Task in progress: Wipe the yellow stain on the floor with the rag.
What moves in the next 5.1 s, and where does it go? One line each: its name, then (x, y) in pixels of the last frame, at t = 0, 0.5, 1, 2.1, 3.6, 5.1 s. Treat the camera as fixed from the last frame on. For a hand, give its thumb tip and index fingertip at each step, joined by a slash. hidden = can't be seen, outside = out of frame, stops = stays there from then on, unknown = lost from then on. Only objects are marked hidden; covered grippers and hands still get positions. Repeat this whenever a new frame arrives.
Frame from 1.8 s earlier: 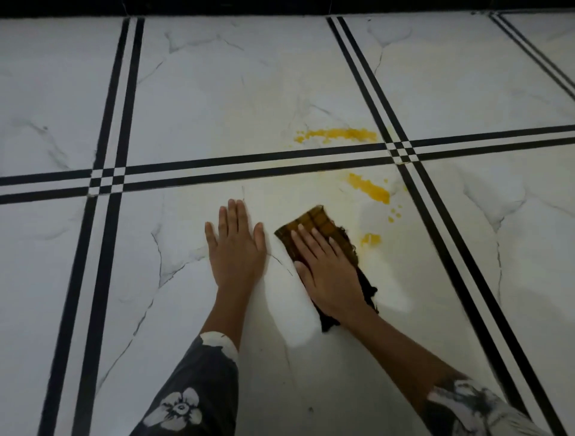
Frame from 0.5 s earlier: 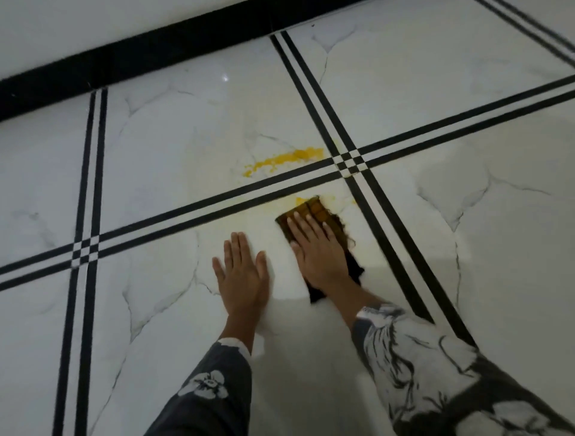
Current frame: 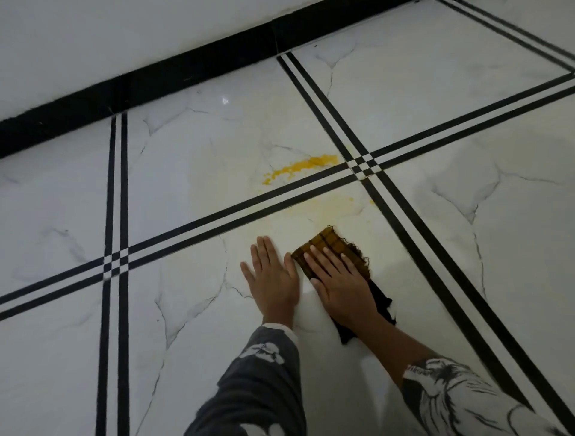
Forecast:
brown and black plaid rag: (342, 280) (337, 265) (322, 218) (286, 155) (344, 215) (365, 196)
left hand: (287, 254)/(263, 236) (287, 258)/(266, 245) (253, 222)/(234, 206) (259, 177)/(243, 164) (370, 196)/(348, 180) (390, 186)/(389, 166)
right hand: (314, 273)/(311, 256) (311, 257)/(313, 241) (299, 211)/(299, 191) (266, 154)/(262, 140) (407, 191)/(415, 174) (403, 176)/(414, 163)

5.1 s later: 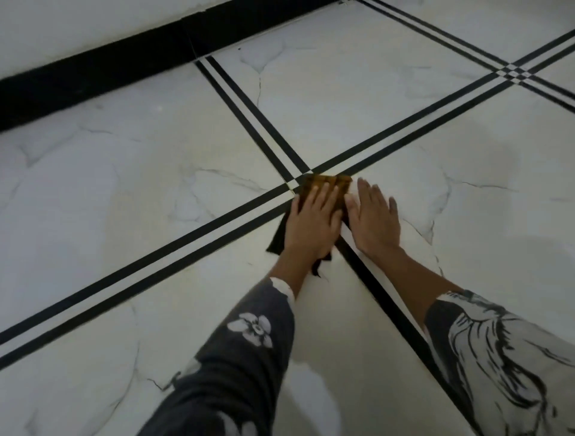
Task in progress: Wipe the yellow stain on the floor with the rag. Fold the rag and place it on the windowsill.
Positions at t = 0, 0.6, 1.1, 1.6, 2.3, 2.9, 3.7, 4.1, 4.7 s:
brown and black plaid rag: (311, 221) (227, 165) (179, 154) (145, 174) (99, 245) (210, 227) (386, 204) hidden hidden
left hand: (337, 208)/(334, 183) (246, 151)/(242, 133) (192, 140)/(183, 125) (155, 157)/(144, 143) (110, 221)/(90, 210) (234, 200)/(206, 188) (332, 177)/(375, 177) unknown
right hand: (350, 195)/(360, 178) (277, 144)/(285, 131) (271, 150)/(281, 130) (266, 151)/(282, 130) (191, 187)/(205, 160) (296, 178)/(309, 159) (464, 77)/(426, 135) unknown

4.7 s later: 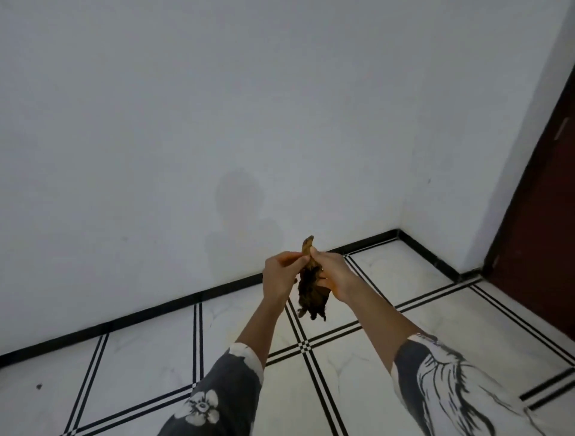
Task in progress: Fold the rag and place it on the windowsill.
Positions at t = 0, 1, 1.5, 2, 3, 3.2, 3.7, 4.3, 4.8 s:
brown and black plaid rag: (312, 283) outside hidden hidden hidden hidden outside outside outside
left hand: (308, 257)/(309, 256) outside unknown
right hand: (309, 249)/(301, 257) outside unknown

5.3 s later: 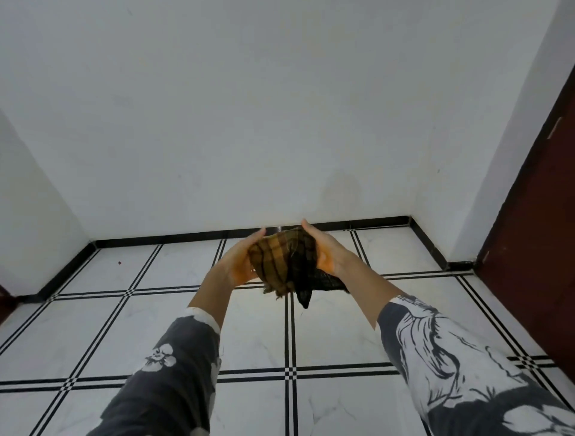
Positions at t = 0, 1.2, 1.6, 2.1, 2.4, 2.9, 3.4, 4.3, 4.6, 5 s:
brown and black plaid rag: (289, 263) (298, 259) (300, 260) (300, 266) (311, 274) (313, 277) (307, 252) (307, 267) (302, 263) (304, 263)
left hand: (266, 230)/(276, 245) (261, 244)/(260, 238) (261, 254)/(260, 252) (260, 282)/(257, 278) (301, 271)/(299, 270) (305, 265)/(307, 261) (293, 232)/(302, 230) (278, 247)/(267, 247) (277, 244)/(277, 239) (280, 250)/(280, 241)
right hand: (298, 220)/(286, 237) (328, 228)/(323, 219) (334, 226)/(328, 225) (317, 229)/(312, 229) (297, 234)/(289, 238) (304, 233)/(299, 230) (345, 261)/(324, 292) (328, 244)/(346, 240) (326, 245)/(326, 240) (330, 259)/(334, 249)

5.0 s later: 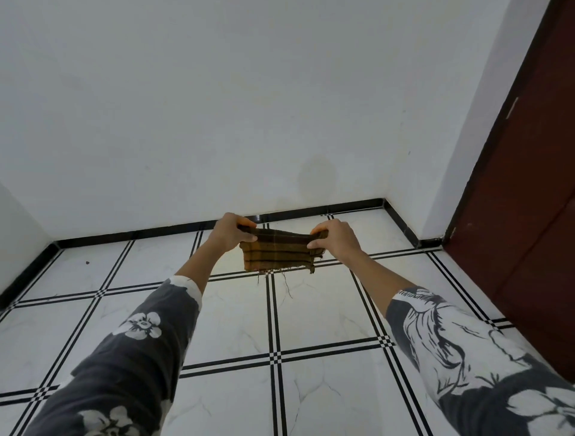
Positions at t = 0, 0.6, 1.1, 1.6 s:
brown and black plaid rag: (280, 250) (274, 231) (385, 290) hidden
left hand: (255, 238)/(255, 229) (242, 206)/(258, 215) (411, 284)/(407, 276) unknown
right hand: (307, 243)/(311, 234) (303, 205)/(305, 211) (472, 294)/(462, 302) unknown

